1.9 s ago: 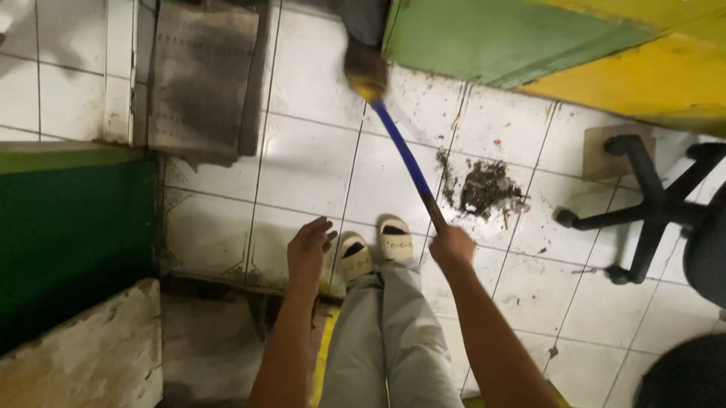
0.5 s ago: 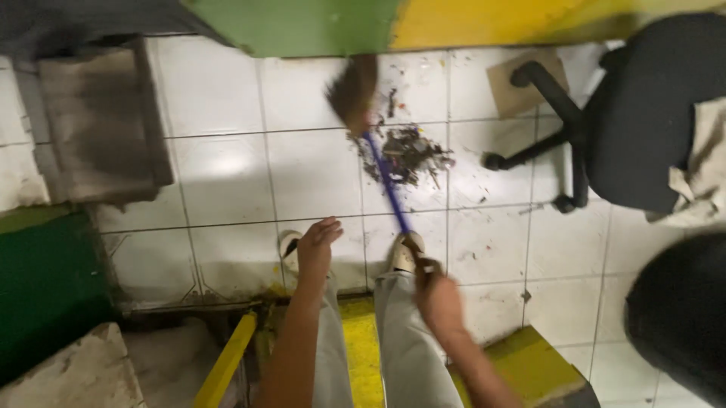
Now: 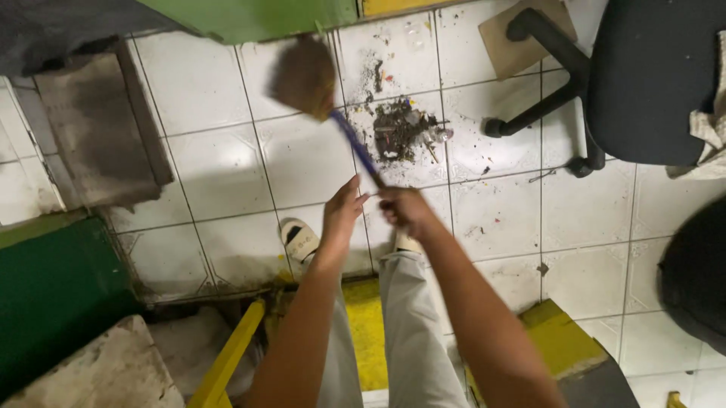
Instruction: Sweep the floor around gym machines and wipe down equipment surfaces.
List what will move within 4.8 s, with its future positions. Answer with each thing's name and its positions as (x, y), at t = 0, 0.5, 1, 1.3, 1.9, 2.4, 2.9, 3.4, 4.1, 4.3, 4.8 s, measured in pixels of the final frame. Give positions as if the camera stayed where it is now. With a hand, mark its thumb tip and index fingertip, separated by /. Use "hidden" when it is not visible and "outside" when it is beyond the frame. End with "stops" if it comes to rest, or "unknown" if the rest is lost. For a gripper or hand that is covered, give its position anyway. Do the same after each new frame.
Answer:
broom with blue handle: (343, 125) (345, 136) (477, 132) (317, 182) (433, 180) (447, 211) (469, 209) (489, 216) (577, 237) (608, 257) (604, 368)
left hand: (353, 184)/(355, 176) (358, 206)/(350, 188) (352, 229)/(352, 218) (330, 229)/(327, 219) (339, 235)/(338, 226) (330, 231)/(329, 222) (391, 240)/(384, 239) (356, 231)/(358, 227) (412, 312)/(406, 297) (450, 373)/(439, 357) outside
right hand: (381, 194)/(376, 190) (379, 241)/(383, 214) (485, 215)/(479, 212) (365, 282)/(361, 257) (448, 287)/(446, 279) (485, 302)/(487, 280) (491, 363)/(496, 314) (481, 372)/(496, 321) (613, 327)/(599, 292) (704, 375)/(686, 325) outside/(650, 394)

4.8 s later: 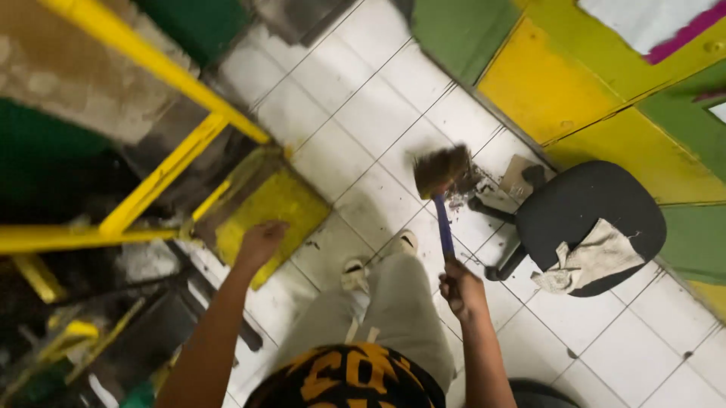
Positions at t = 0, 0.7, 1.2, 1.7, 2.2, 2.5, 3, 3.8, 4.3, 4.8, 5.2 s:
broom with blue handle: (444, 222) (397, 224) (410, 263) (412, 276) (422, 265) (414, 252) (409, 260) (417, 180) (419, 203) stops
black and yellow box: (380, 348) (380, 348) (380, 348) (380, 348) (380, 348) (380, 348) (380, 348) (380, 348) (324, 388) (319, 397) (312, 391)
left hand: (284, 234)/(283, 235) (285, 347)/(281, 342) outside outside outside outside outside outside outside outside outside
right hand: (449, 270)/(445, 264) (440, 287)/(434, 278) (460, 327)/(454, 319) (461, 337)/(454, 328) (474, 319)/(472, 311) (469, 311)/(456, 296) (454, 318)/(451, 310) (447, 260)/(453, 246) (326, 337)/(336, 329) (331, 346)/(344, 337) (334, 341)/(340, 334)

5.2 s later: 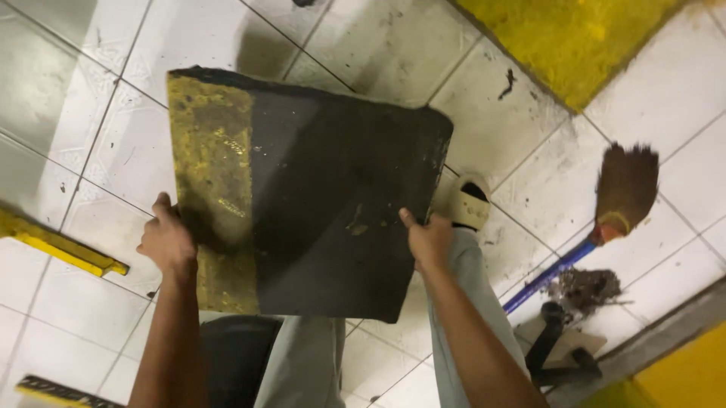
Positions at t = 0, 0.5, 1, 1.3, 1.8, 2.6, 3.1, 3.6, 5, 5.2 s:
broom with blue handle: (571, 257) (571, 257) (571, 257) (571, 257) (571, 257) (571, 257) (571, 257) (571, 257) (597, 266) (641, 294)
black and yellow box: (306, 198) (588, 10) outside outside outside outside outside stops
left hand: (173, 207)/(168, 199) (313, 143)/(318, 137) (499, 44)/(481, 52) (504, 12)/(477, 32) outside outside (426, 123)/(421, 108) (592, 261)/(576, 257) (527, 313)/(519, 311) (488, 330)/(483, 322)
right hand: (403, 213)/(412, 219) outside unknown

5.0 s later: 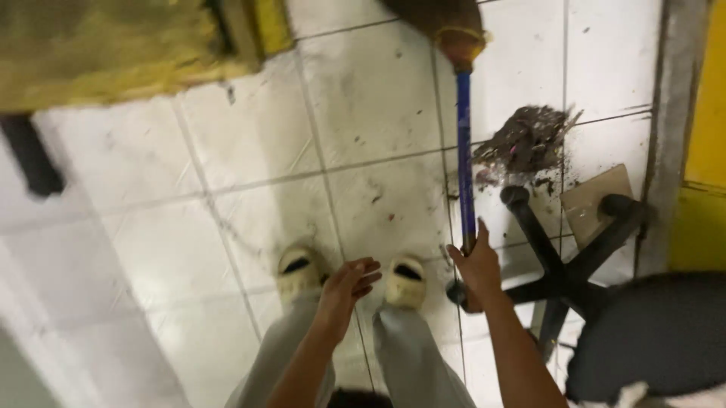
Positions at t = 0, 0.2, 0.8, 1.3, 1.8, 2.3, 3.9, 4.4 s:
broom with blue handle: (464, 130) (477, 131) (393, 226) outside outside outside (242, 404) (219, 392)
left hand: (356, 261)/(370, 258) (322, 310)/(336, 299) outside/(214, 380) outside outside outside unknown
right hand: (459, 241)/(479, 225) (479, 277)/(487, 261) (439, 390)/(447, 386) outside outside outside outside outside

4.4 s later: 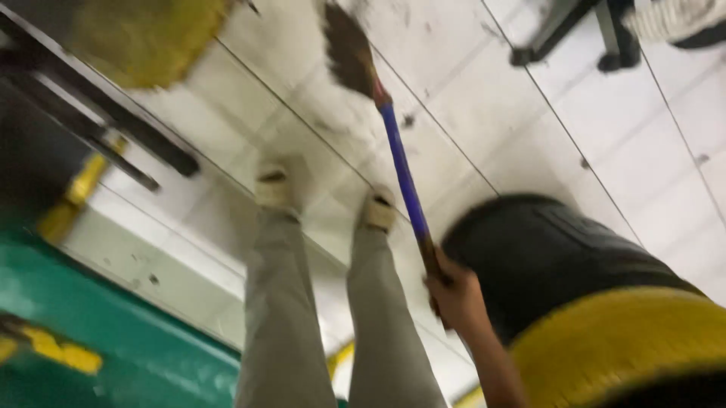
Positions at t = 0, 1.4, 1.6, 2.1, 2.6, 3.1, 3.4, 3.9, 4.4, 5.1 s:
broom with blue handle: (397, 147) (228, 181) (256, 164) (265, 28) (320, 26) outside outside outside outside outside
right hand: (425, 281)/(431, 251) (261, 296)/(266, 283) (281, 208)/(280, 209) (257, 179)/(266, 142) (362, 83)/(359, 81) (396, 32)/(387, 24) outside outside outside outside

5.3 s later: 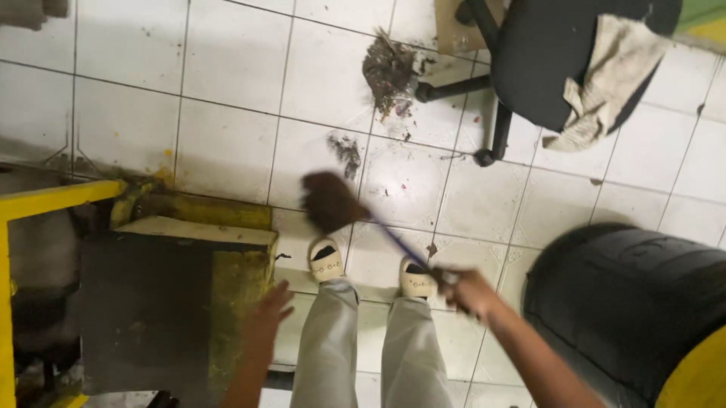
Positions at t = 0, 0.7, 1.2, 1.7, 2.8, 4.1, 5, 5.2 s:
broom with blue handle: (386, 232) (477, 238) (458, 218) (508, 189) (446, 268) (668, 214) (663, 190) (650, 200)
black wheeled office chair: (579, 59) (579, 59) (579, 59) (579, 59) (579, 59) (579, 59) (553, 50) (535, 75)
left hand: (283, 295)/(287, 286) (432, 261)/(429, 250) (488, 253)/(470, 237) (489, 268)/(484, 252) (465, 242)/(460, 235) (551, 156)/(539, 161) (495, 114)/(488, 133) (482, 129)/(474, 144)
right hand: (443, 292)/(436, 269) (508, 298)/(498, 277) (516, 288)/(500, 268) (524, 311)/(523, 271) (409, 327)/(408, 329) (644, 249)/(642, 248) (677, 215)/(680, 219) (655, 226)/(660, 231)

